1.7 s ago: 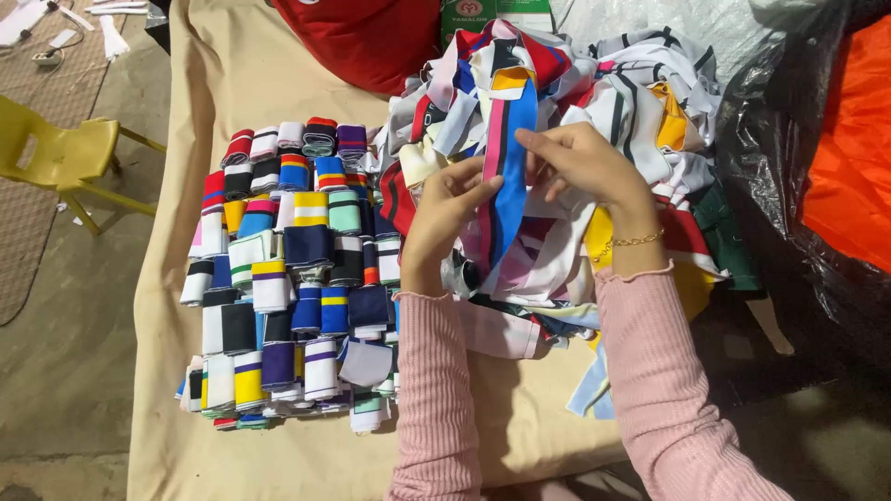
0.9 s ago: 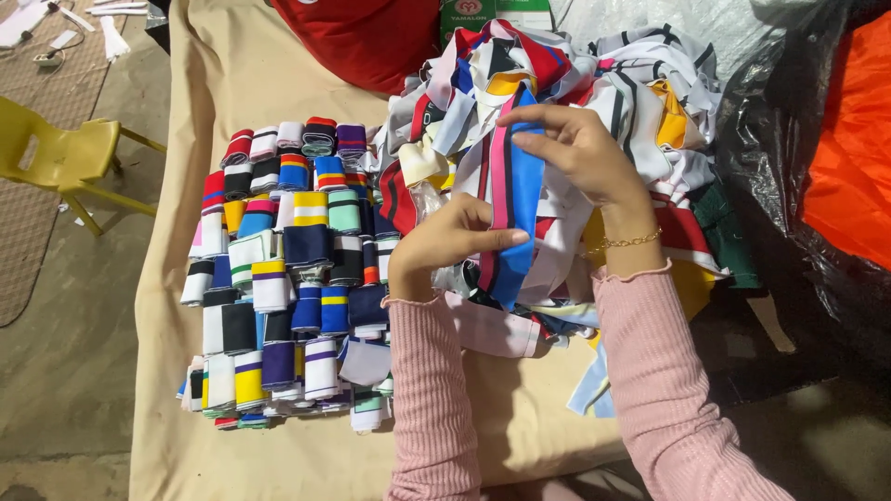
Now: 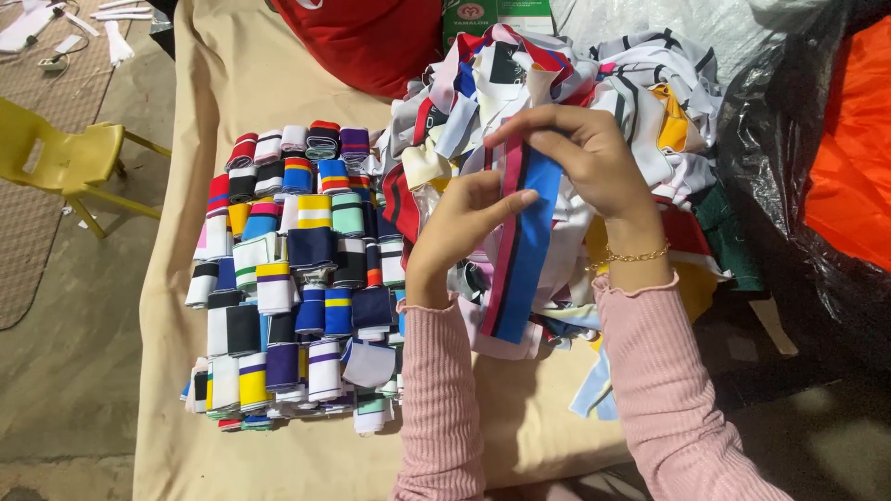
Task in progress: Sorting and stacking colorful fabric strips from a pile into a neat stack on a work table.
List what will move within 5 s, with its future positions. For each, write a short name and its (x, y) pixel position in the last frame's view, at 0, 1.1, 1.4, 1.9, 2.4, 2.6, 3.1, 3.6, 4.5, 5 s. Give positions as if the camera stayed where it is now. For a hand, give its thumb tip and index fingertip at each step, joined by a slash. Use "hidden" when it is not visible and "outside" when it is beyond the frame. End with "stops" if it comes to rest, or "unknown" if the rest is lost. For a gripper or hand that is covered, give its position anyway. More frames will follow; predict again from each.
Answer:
blue, black and pink striped fabric strip: (523, 230) (510, 210) (518, 209) (509, 213) (510, 206) (508, 216) (530, 181) (522, 197) (500, 214) (520, 179)
left hand: (531, 203)/(529, 199) (520, 182)/(512, 131) (530, 190)/(513, 212) (526, 182)/(542, 171) (527, 190)/(481, 211) (529, 196)/(517, 212) (528, 201)/(528, 218) (512, 201)/(523, 213) (493, 169)/(506, 164) (510, 199)/(512, 204)
right hand: (525, 134)/(495, 133) (530, 118)/(516, 105) (552, 96)/(529, 87) (542, 129)/(507, 129) (573, 114)/(521, 96) (555, 137)/(510, 129) (569, 95)/(558, 81) (557, 126)/(550, 115) (525, 199)/(483, 154) (564, 132)/(534, 103)

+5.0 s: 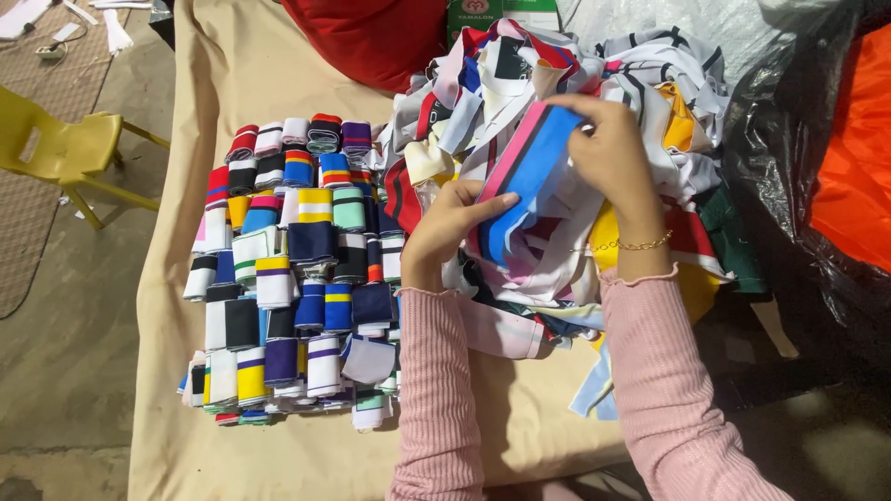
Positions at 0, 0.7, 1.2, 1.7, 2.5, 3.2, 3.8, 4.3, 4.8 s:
blue, black and pink striped fabric strip: (525, 178) (552, 161) (529, 231) (529, 217) (537, 204) (537, 199) (544, 191) (557, 203) (589, 144)
left hand: (514, 198)/(516, 203) (509, 214)/(488, 228) (519, 232)/(526, 210) (512, 204)/(502, 151) (506, 167)/(505, 143) (495, 150)/(506, 135) (526, 170)/(501, 114) (533, 266)/(536, 262) (483, 189)/(484, 176)
right hand: (570, 131)/(540, 102) (621, 96)/(606, 84) (492, 211)/(485, 205) (516, 196)/(507, 181) (514, 169)/(512, 162) (519, 155)/(523, 151) (518, 149)/(522, 138) (606, 71)/(621, 68) (688, 57)/(696, 71)

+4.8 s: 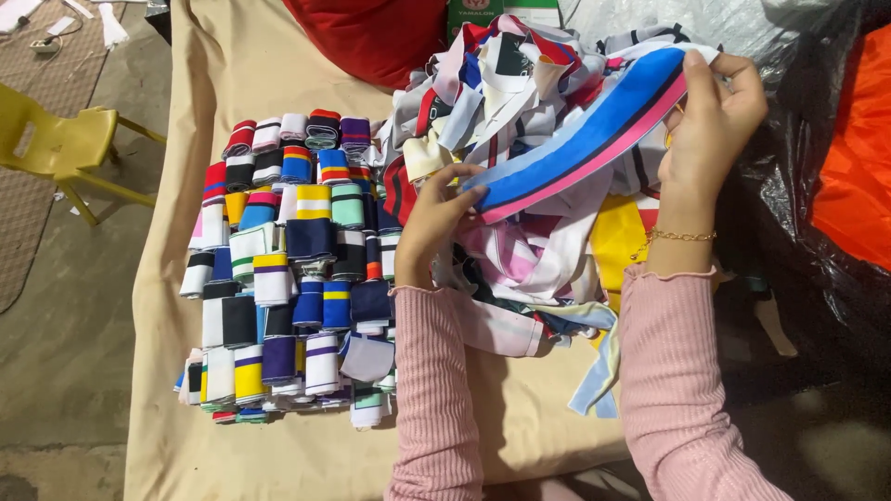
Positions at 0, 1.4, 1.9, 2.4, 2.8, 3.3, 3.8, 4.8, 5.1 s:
blue, black and pink striped fabric strip: (592, 142) (535, 200) (526, 197) (526, 217) (520, 227) (524, 214) (519, 228) (521, 219) (523, 219)
left hand: (485, 187)/(486, 173) (540, 186)/(537, 112) (529, 165)/(520, 164) (543, 226)/(526, 240) (494, 154)/(489, 159) (512, 161)/(503, 156) (497, 168)/(499, 152) (509, 160)/(487, 120) (509, 168)/(503, 137)
right hand: (692, 54)/(700, 69) (528, 187)/(510, 160) (507, 157)/(508, 151) (508, 162)/(507, 146) (509, 163)/(506, 152) (521, 129)/(517, 118) (521, 165)/(507, 159) (523, 170)/(522, 127) (532, 155)/(515, 132)

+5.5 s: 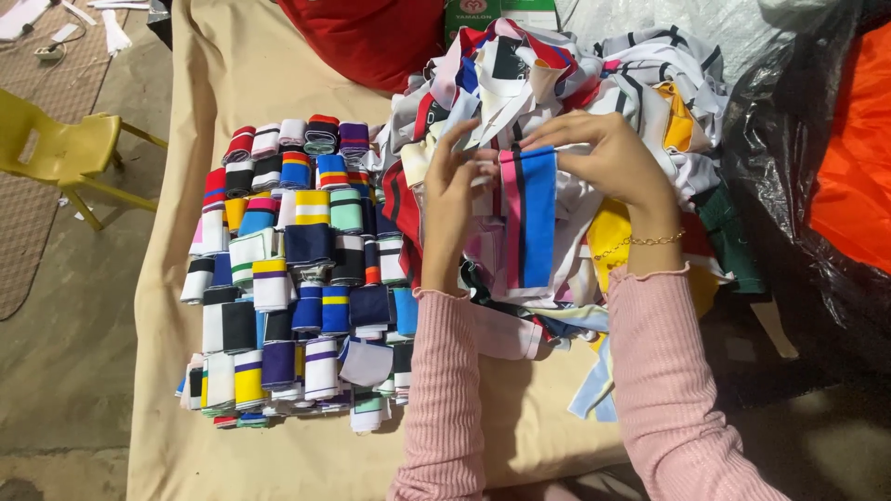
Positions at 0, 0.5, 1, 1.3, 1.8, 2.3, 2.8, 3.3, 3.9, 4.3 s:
blue, black and pink striped fabric strip: (529, 216) (532, 202) (528, 200) (521, 187) (527, 193) (525, 189) (524, 197) (526, 192) (524, 193) (517, 192)
left hand: (475, 167)/(475, 118) (490, 163)/(492, 120) (494, 150)/(491, 131) (491, 143)/(486, 125) (490, 143)/(474, 115) (503, 153)/(476, 112) (494, 150)/(489, 130) (491, 172)/(503, 131) (503, 153)/(506, 137) (500, 152)/(501, 142)
right hand: (532, 161)/(523, 143) (534, 150)/(525, 130) (542, 159)/(511, 146) (529, 125)/(509, 137) (518, 151)/(520, 94) (531, 134)/(527, 83) (531, 141)/(511, 132) (524, 140)/(516, 123) (523, 147)/(520, 134) (540, 133)/(517, 127)

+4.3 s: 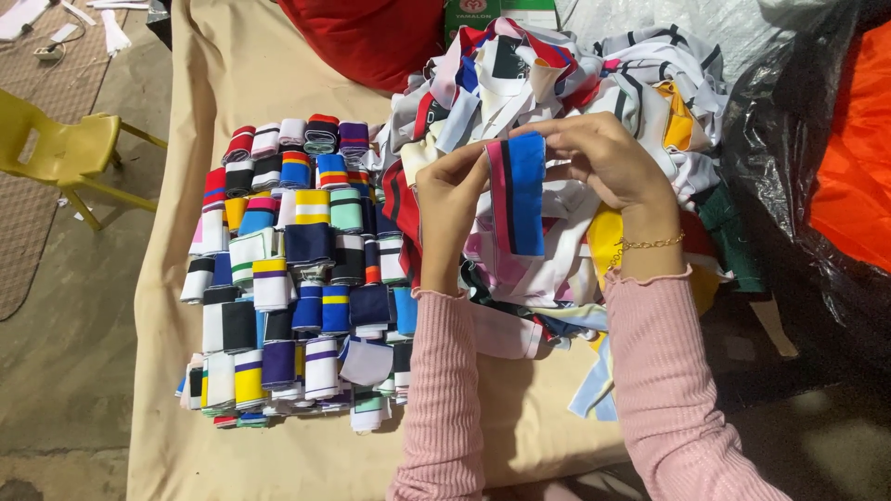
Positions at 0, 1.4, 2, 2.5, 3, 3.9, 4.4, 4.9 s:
blue, black and pink striped fabric strip: (518, 192) (525, 182) (514, 175) (508, 173) (510, 176) (507, 158) (507, 173) (515, 159)
left hand: (502, 152)/(502, 142) (516, 168)/(515, 154) (498, 152)/(495, 136) (493, 159)/(492, 137) (493, 153)/(491, 124) (500, 153)/(497, 128) (490, 156)/(491, 136) (511, 161)/(489, 112)
right hand: (541, 133)/(518, 127) (523, 143)/(525, 129) (512, 174)/(503, 156) (521, 178)/(510, 164) (513, 155)/(512, 143) (510, 145)/(494, 123) (529, 157)/(490, 124) (532, 142)/(507, 116)

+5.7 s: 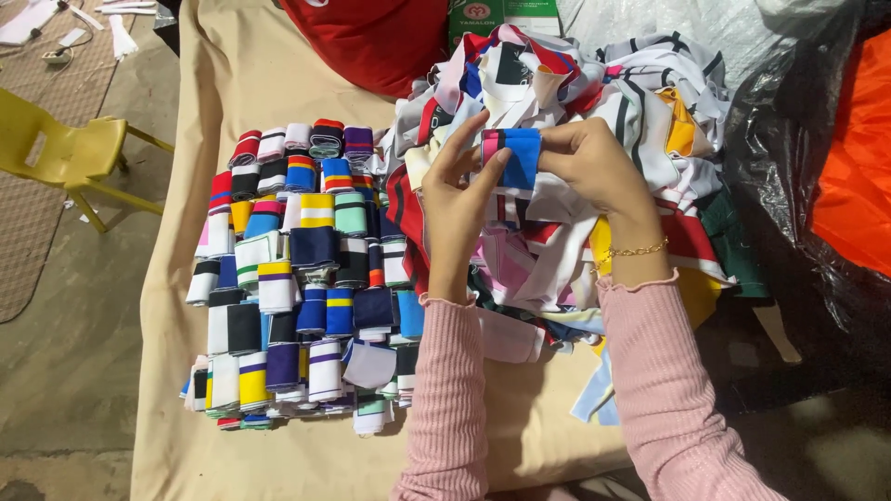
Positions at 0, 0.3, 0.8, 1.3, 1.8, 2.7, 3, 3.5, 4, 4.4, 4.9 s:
blue, black and pink striped fabric strip: (512, 159) (515, 157) (510, 158) (505, 160) (511, 163) (504, 177) (494, 169) (500, 150) (511, 165) (520, 163) (484, 165)
left hand: (513, 154)/(481, 112) (516, 153)/(487, 110) (516, 154)/(480, 108) (509, 151)/(463, 106) (518, 173)/(509, 155) (485, 163)/(478, 149) (480, 162)/(474, 139) (482, 152)/(472, 116) (504, 158)/(489, 135) (507, 156)/(498, 141) (483, 152)/(476, 151)
right hand: (513, 155)/(507, 135) (512, 156)/(510, 135) (511, 155)/(507, 132) (507, 159)/(504, 145) (518, 155)/(510, 139) (515, 187)/(496, 172) (522, 211)/(488, 179) (504, 147)/(499, 149) (520, 151)/(517, 146) (522, 152)/(520, 147) (492, 177)/(486, 162)

